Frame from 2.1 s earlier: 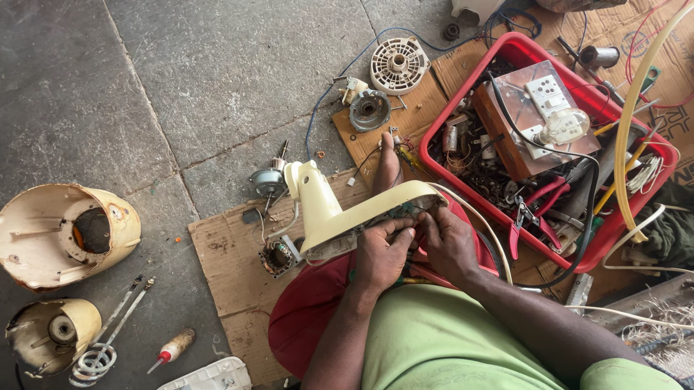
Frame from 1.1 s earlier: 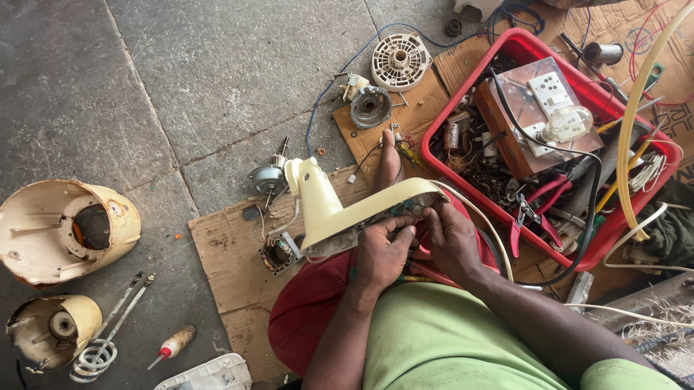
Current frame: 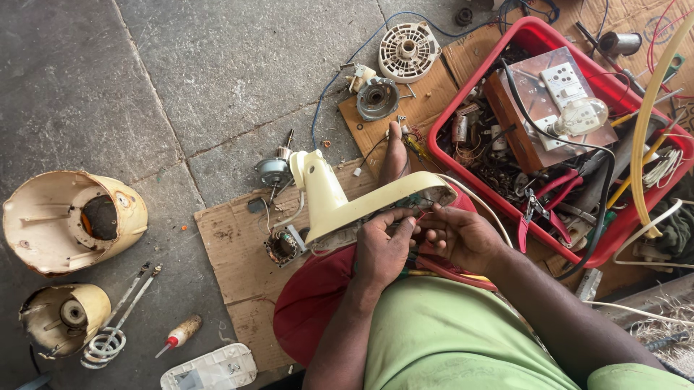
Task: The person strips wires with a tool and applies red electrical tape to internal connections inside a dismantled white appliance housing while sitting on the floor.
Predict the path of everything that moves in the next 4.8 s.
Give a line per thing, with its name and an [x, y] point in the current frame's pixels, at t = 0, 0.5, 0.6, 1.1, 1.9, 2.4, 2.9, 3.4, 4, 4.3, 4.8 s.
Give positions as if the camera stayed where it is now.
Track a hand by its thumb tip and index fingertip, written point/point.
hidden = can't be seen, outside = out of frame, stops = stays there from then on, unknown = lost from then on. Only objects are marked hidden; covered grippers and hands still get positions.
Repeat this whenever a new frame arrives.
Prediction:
red electrical tape roll: hidden hidden hidden hidden hidden hidden hidden outside [437, 246] [438, 250] [452, 284]
left hand: [412, 218]/[415, 214] [410, 221]/[416, 215] [410, 220]/[416, 214] [414, 230]/[408, 214] [372, 251]/[367, 237] [332, 277]/[327, 269] [325, 288]/[319, 281] [318, 296]/[309, 287] [425, 263]/[418, 242] [413, 256]/[411, 251] [423, 273]/[421, 268]
right hand: [441, 205]/[424, 216] [428, 213]/[420, 220] [425, 214]/[418, 219] [436, 221]/[430, 227] [652, 182]/[647, 169] [633, 189]/[631, 170] [618, 190]/[618, 181] [685, 180]/outside [471, 271]/[460, 254] [469, 278]/[456, 257] [462, 265]/[439, 267]

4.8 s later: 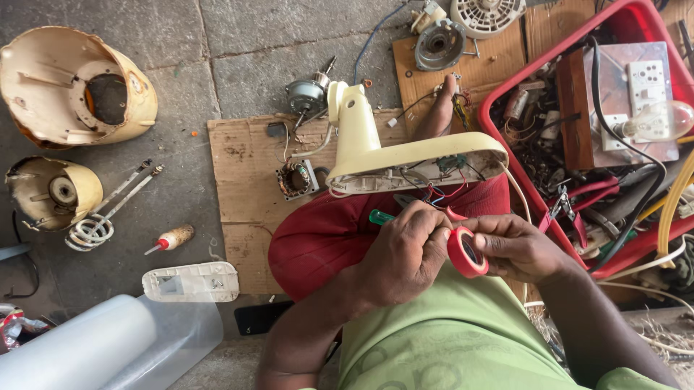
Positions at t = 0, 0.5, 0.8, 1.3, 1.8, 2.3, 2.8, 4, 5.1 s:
red electrical tape roll: [467, 251] [479, 243] [477, 247] [467, 243] [466, 243] [484, 237] [488, 218] [458, 209] [463, 208]
left hand: [446, 232]/[446, 226] [442, 228]/[449, 217] [451, 231]/[453, 222] [443, 229]/[440, 213] [436, 230]/[427, 227] [421, 210]/[417, 206] [452, 206]/[449, 194] [442, 196]/[447, 200] [435, 201]/[437, 198]
right hand: [481, 236]/[453, 231] [496, 231]/[470, 221] [491, 231]/[464, 225] [482, 230]/[460, 227] [479, 230]/[460, 231] [498, 224]/[480, 222] [513, 226]/[496, 209] [477, 218]/[468, 206] [492, 215]/[477, 196]

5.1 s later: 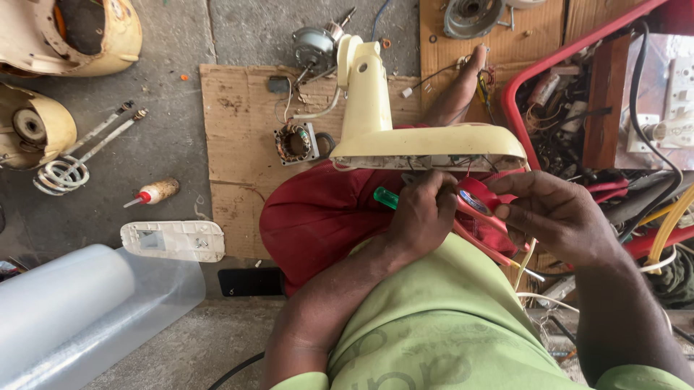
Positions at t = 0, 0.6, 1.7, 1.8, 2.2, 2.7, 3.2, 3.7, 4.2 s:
red electrical tape roll: [478, 199] [441, 172] [467, 195] [466, 199] [466, 202] [485, 187] [448, 179] [445, 176] [451, 180]
left hand: [450, 187]/[453, 185] [463, 199]/[459, 205] [465, 180]/[453, 176] [464, 188]/[455, 176] [456, 186]/[452, 187] [454, 199]/[458, 197] [452, 203]/[450, 212] [444, 172]/[440, 194] [454, 174]/[444, 196]
right hand: [509, 212]/[497, 189] [456, 183]/[451, 170] [463, 209]/[462, 189] [464, 216]/[464, 195] [468, 219]/[470, 199] [523, 190]/[514, 176] [437, 196]/[441, 178] [451, 201]/[454, 180] [449, 203]/[448, 186]

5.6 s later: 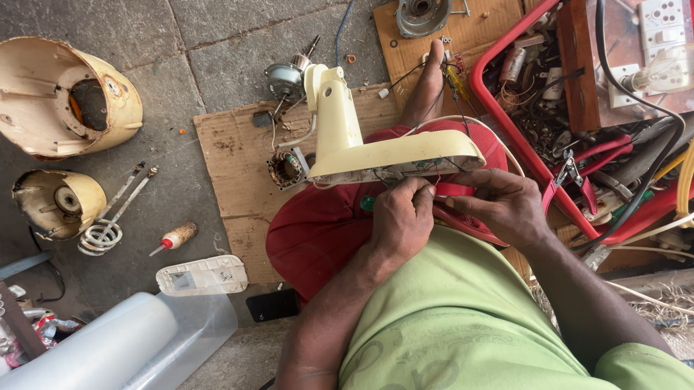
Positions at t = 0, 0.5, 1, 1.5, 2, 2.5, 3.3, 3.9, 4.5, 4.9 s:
red electrical tape roll: [453, 192] [453, 191] [460, 192] [432, 182] [425, 181] [425, 181] [415, 177] [424, 174] [430, 173] [429, 168]
cream plastic fan base housing: [369, 148] [368, 149] [368, 150] [366, 148] [364, 150] [367, 149] [371, 146] [366, 148] [385, 145] [386, 144]
left hand: [431, 186]/[430, 190] [430, 185]/[432, 183] [430, 189]/[435, 184] [448, 209]/[443, 206] [432, 190]/[444, 198] [433, 190]/[436, 214] [436, 187]/[438, 211] [416, 168]/[425, 190] [420, 159]/[429, 177] [440, 177]/[429, 184]
right hand: [454, 205]/[458, 186] [459, 196]/[469, 181] [464, 187]/[487, 178] [434, 196]/[434, 178] [471, 188]/[454, 171] [452, 201]/[426, 183] [448, 181]/[440, 180] [429, 200]/[422, 178] [427, 195]/[420, 178] [424, 195]/[416, 177]

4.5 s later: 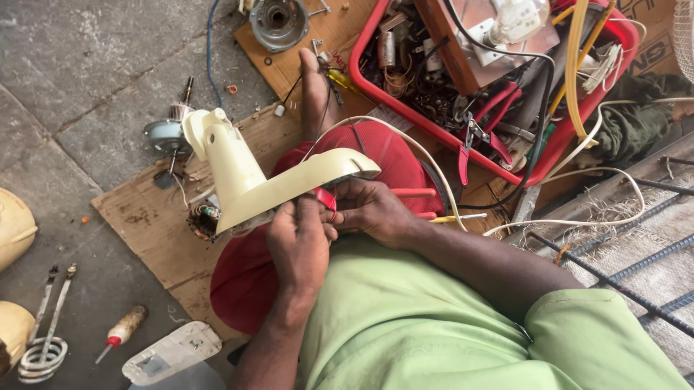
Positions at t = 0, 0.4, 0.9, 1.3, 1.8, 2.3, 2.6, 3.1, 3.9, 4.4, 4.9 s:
red electrical tape roll: [323, 198] [320, 195] [321, 202] [321, 204] [333, 204] [340, 211] [355, 208] [358, 210] [351, 212] hidden hidden
cream plastic fan base housing: [269, 187] [268, 188] [257, 196] [255, 197] [257, 196] [259, 197] stops
left hand: [307, 190]/[325, 201] [332, 201]/[327, 208] [336, 216]/[327, 210] [331, 215]/[322, 213] [329, 215]/[322, 214] [328, 218]/[321, 211] [331, 218]/[332, 214] [333, 217]/[336, 216] [337, 223]/[334, 215] [331, 213]/[337, 207] [338, 211]/[344, 212]
right hand: [334, 216]/[324, 201] [334, 216]/[322, 200] [348, 219]/[339, 207] [341, 217]/[341, 207] [339, 215]/[342, 205] [351, 222]/[341, 215] [352, 223]/[353, 211] [354, 229]/[356, 209] [363, 215]/[364, 215] [339, 220]/[339, 211] [347, 222]/[336, 207]

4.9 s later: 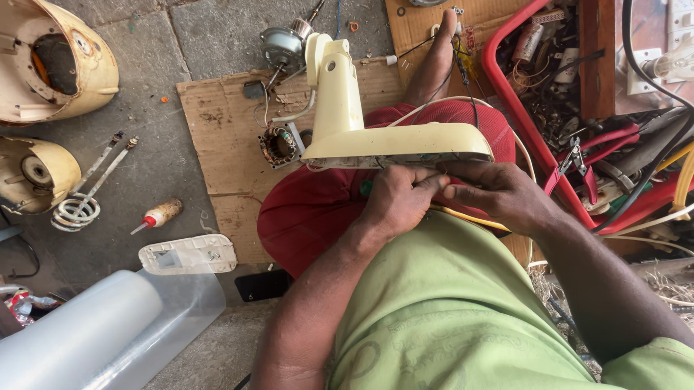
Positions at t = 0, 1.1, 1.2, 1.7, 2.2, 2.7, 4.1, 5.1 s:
red electrical tape roll: hidden [488, 207] [495, 213] [502, 223] [520, 237] [527, 238] [515, 185] outside
cream plastic fan base housing: [369, 132] [363, 136] [363, 136] [376, 136] [382, 126] [383, 129] [394, 141] [394, 141]
left hand: [438, 178]/[440, 181] [442, 177]/[442, 177] [443, 176]/[442, 178] [447, 174]/[451, 169] [452, 168]/[453, 165] [452, 168]/[453, 164] [510, 179]/[502, 182] [499, 199]/[493, 194]
right hand: [450, 191]/[436, 173] [496, 216]/[477, 175] [502, 222]/[482, 178] [510, 241]/[477, 215] [503, 222]/[499, 186] [526, 243]/[510, 211] [515, 199]/[515, 201] outside

